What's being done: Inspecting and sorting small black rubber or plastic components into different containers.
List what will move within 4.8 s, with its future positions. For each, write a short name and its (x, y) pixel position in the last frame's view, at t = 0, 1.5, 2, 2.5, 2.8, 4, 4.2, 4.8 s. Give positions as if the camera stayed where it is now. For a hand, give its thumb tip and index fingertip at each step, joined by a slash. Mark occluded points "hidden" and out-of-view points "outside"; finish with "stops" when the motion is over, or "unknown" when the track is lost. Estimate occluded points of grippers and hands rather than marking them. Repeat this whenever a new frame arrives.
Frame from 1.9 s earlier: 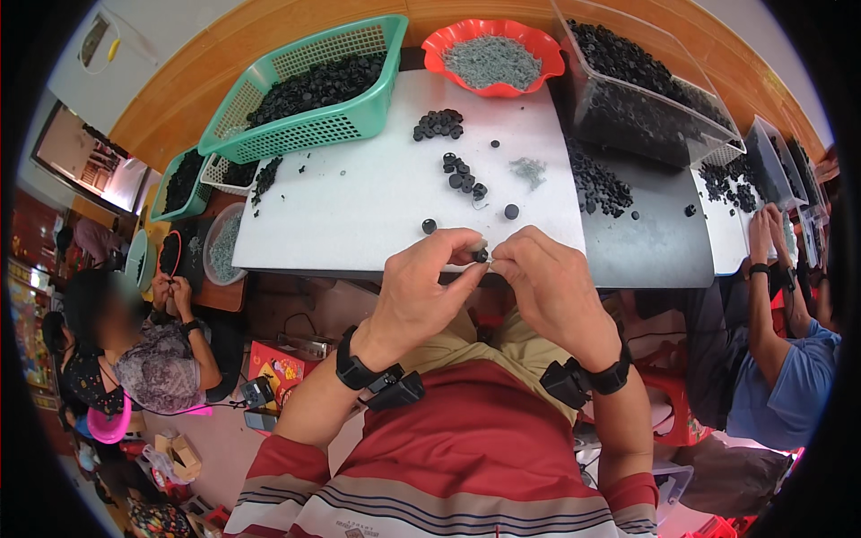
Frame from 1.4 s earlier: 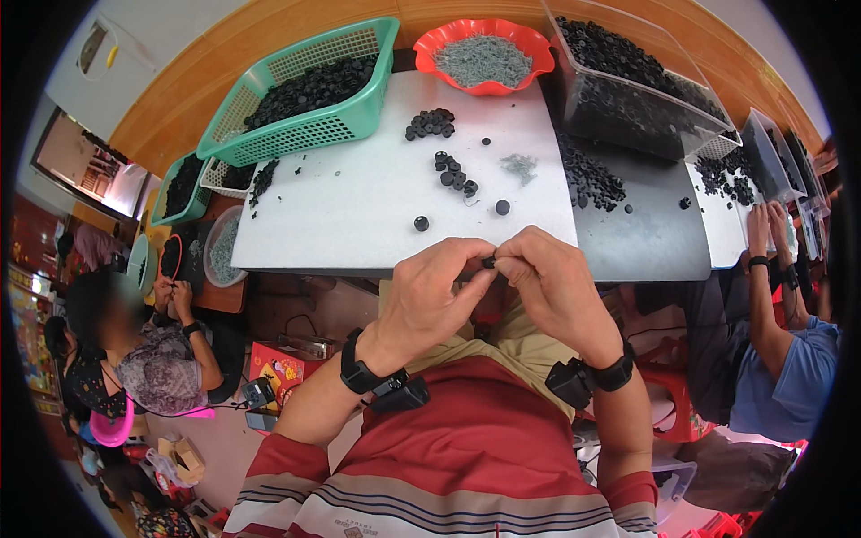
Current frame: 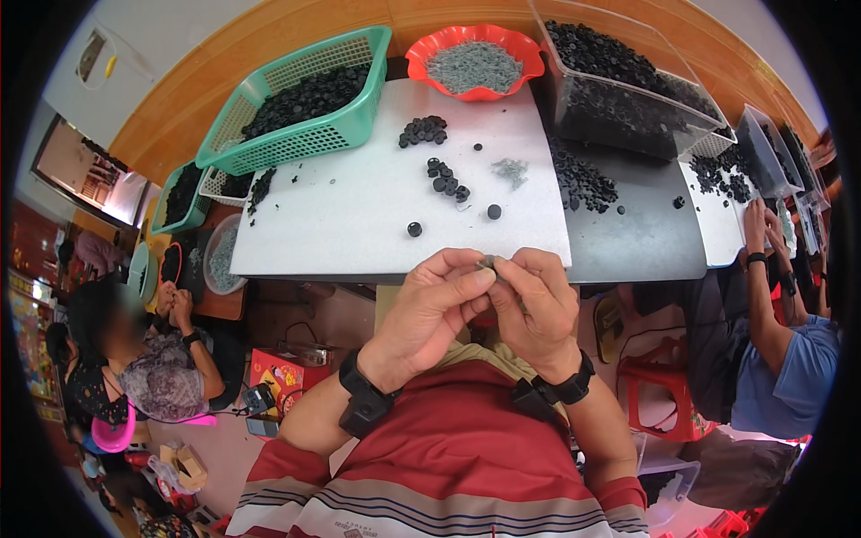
small black plastic insert: (488, 264) (515, 276) (500, 267) (474, 258) (471, 262) (486, 267) (487, 269) (492, 281)
round black plastic cap: (414, 229) (431, 237) (445, 245) (451, 250) (461, 256) (483, 265) (485, 267) (494, 279)
small grey pin: hidden (506, 272) (492, 264) (487, 266) (484, 268) hidden hidden hidden
left hand: (474, 275)/(477, 257) (428, 246)/(434, 233) (437, 252)/(443, 235) (430, 255)/(445, 235) (439, 259)/(453, 239) (460, 265)/(474, 251) (463, 267)/(476, 254) (475, 276)/(486, 265)
right hand: (491, 278)/(498, 258) (509, 287)/(521, 267) (492, 279)/(504, 258) (478, 272)/(484, 250) (472, 276)/(478, 254) (492, 279)/(495, 255) (496, 280)/(498, 259) (504, 291)/(506, 275)

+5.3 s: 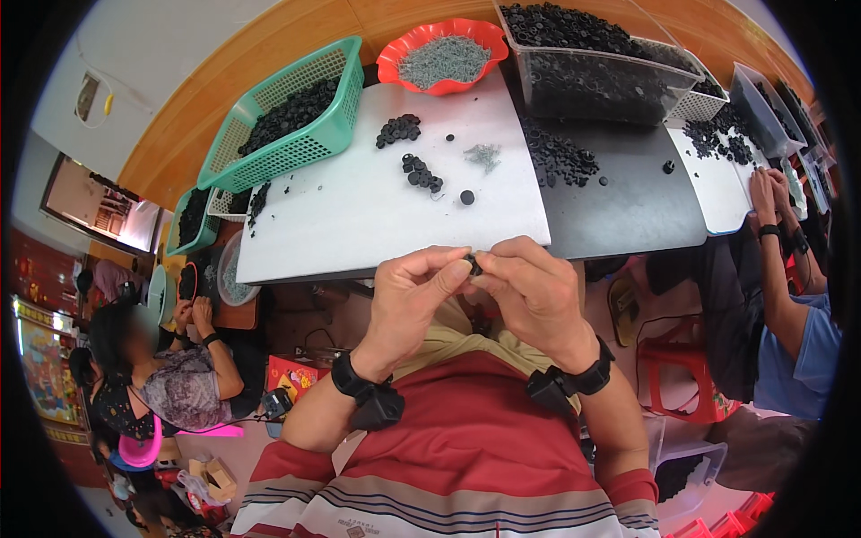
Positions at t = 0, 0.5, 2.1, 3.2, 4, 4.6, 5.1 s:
left hand: (459, 267)/(470, 253) (466, 268)/(474, 247) (469, 281)/(477, 266) (460, 306)/(466, 284) (441, 310)/(446, 294) (428, 301)/(434, 287) (431, 283)/(437, 271)
right hand: (481, 279)/(483, 259) (491, 272)/(494, 252) (482, 289)/(484, 267) (461, 319)/(458, 293) (478, 294)/(474, 276) (524, 239)/(525, 231) (523, 244)/(523, 235)

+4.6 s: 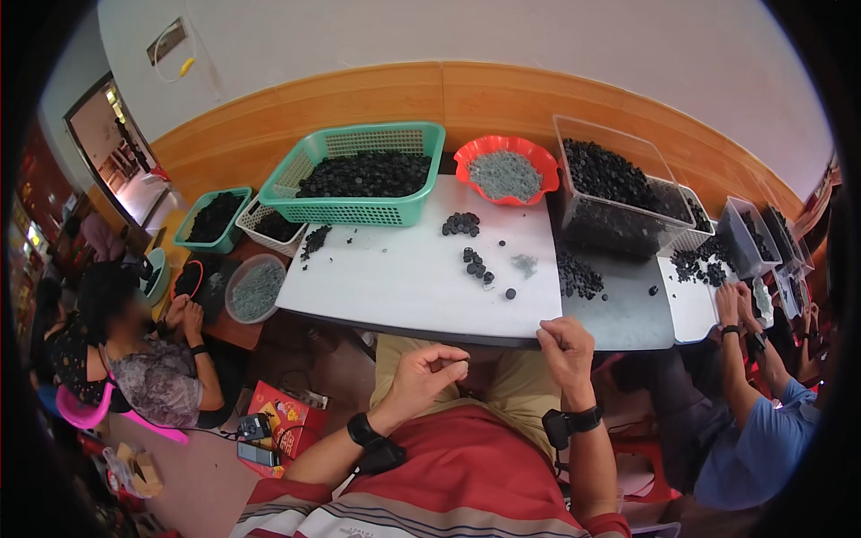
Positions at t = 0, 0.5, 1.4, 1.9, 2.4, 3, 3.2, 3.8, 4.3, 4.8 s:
left hand: (462, 365)/(467, 355) (466, 351)/(470, 343) (460, 341)/(462, 332) (457, 332)/(457, 324) (435, 299)/(435, 291) (389, 208)/(385, 198) (437, 268)/(437, 256) (470, 282)/(473, 269) (469, 284)/(480, 274) (475, 292)/(476, 281)

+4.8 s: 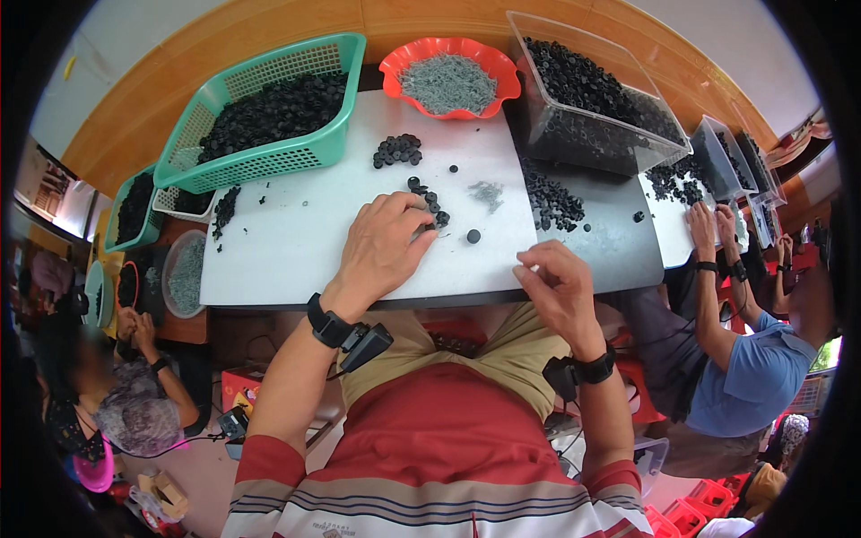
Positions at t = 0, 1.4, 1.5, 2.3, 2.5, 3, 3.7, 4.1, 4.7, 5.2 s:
small black plastic insert: hidden hidden hidden (432, 233) (432, 233) (429, 233) (451, 257) (471, 270) (479, 279) (487, 275)
small grey pin: hidden (502, 211) (503, 210) (493, 271) (488, 280) (495, 281) (489, 270) (482, 272) (481, 279) hidden
left hand: (428, 236)/(428, 221) (429, 241)/(430, 230) (429, 241)/(430, 229) (482, 279)/(480, 270) (479, 285)/(475, 277) (422, 243)/(423, 222) (446, 265)/(449, 246) (464, 280)/(467, 262) (469, 286)/(475, 268) (483, 285)/(481, 269)
right hand: (520, 271)/(522, 259) (512, 218)/(508, 201) (513, 218)/(510, 201) (498, 275)/(496, 265) (495, 286)/(490, 277) (497, 288)/(497, 280) (496, 276)/(496, 269) (487, 277)/(488, 267) (488, 283)/(490, 275) (495, 294)/(493, 274)

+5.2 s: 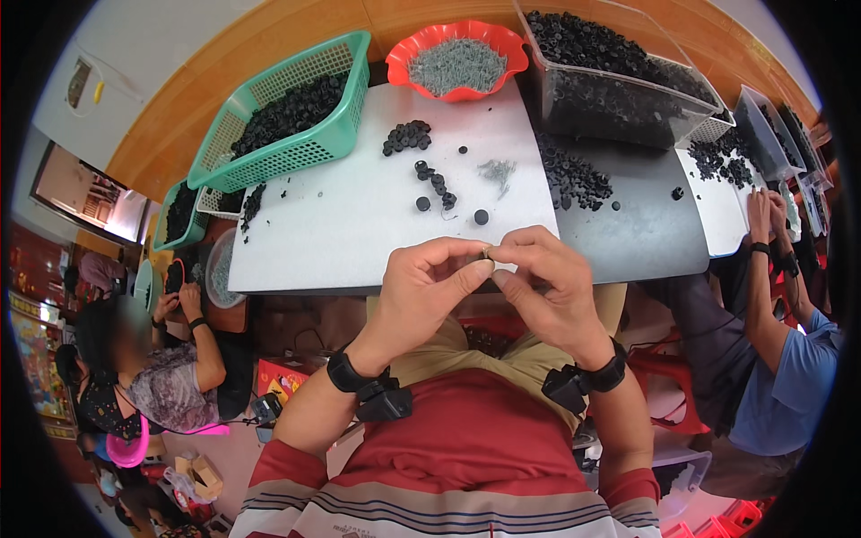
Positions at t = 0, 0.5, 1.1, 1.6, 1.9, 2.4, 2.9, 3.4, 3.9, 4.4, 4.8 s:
small black plastic insert: (487, 256) (495, 258) (496, 260) (497, 261) (506, 258) (526, 259) (510, 258) (487, 254) (473, 256) (475, 260) (481, 263)
round black plastic cap: (422, 203) (422, 203) (422, 203) (422, 203) (422, 203) (424, 206) (433, 224) (448, 241) (462, 252) (467, 256) (469, 257)
small grey pin: hidden hidden hidden hidden hidden (515, 254) (500, 255) (500, 260) (486, 261) (491, 266) (496, 268)
left hand: (486, 267)/(487, 251) (487, 261)/(495, 243) (479, 256)/(486, 248) (480, 256)/(488, 251) (472, 247)/(475, 240) (418, 215)/(422, 201) (429, 230)/(439, 214) (429, 242)/(444, 226) (439, 253)/(457, 236) (447, 258)/(462, 239) (449, 258)/(465, 240)
right hand: (500, 277)/(493, 254) (494, 273)/(498, 251) (491, 275)/(499, 255) (493, 267)/(500, 248) (499, 265)/(511, 245) (517, 267)/(529, 247) (503, 267)/(512, 246) (484, 265)/(490, 242) (472, 264)/(479, 245) (475, 269)/(481, 249) (483, 270)/(486, 251)

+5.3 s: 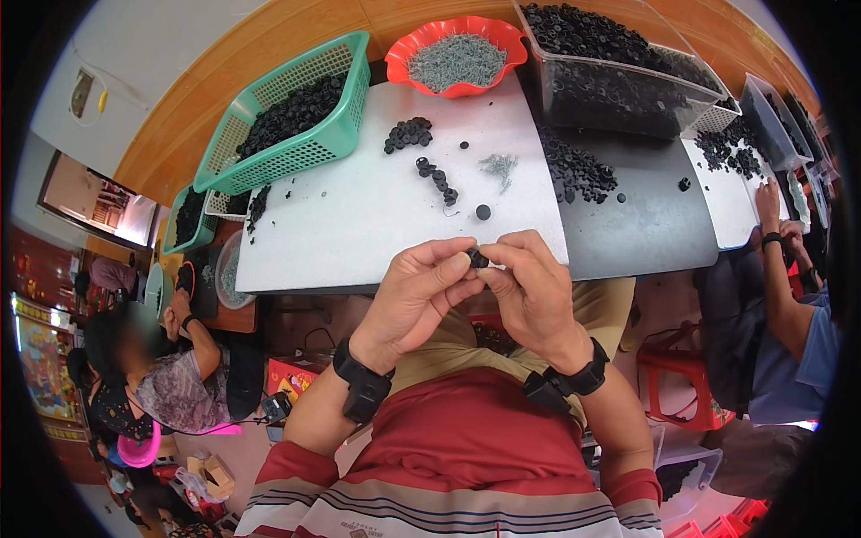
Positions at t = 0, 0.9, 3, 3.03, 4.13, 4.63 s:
small black plastic insert: (482, 261) (486, 267) (517, 281) (517, 282) (515, 284) (523, 290)
round black plastic cap: (475, 257) (482, 264) (517, 278) (517, 279) (515, 282) (525, 288)
left hand: (456, 259)/(470, 240) (465, 268)/(478, 252) (495, 284)/(506, 270) (495, 282)/(506, 270) (497, 283)/(509, 274) (505, 294)/(516, 284)
right hand: (484, 270)/(487, 251) (494, 277)/(495, 254) (517, 288)/(525, 271) (517, 288)/(525, 271) (522, 291)/(526, 275) (522, 299)/(529, 281)

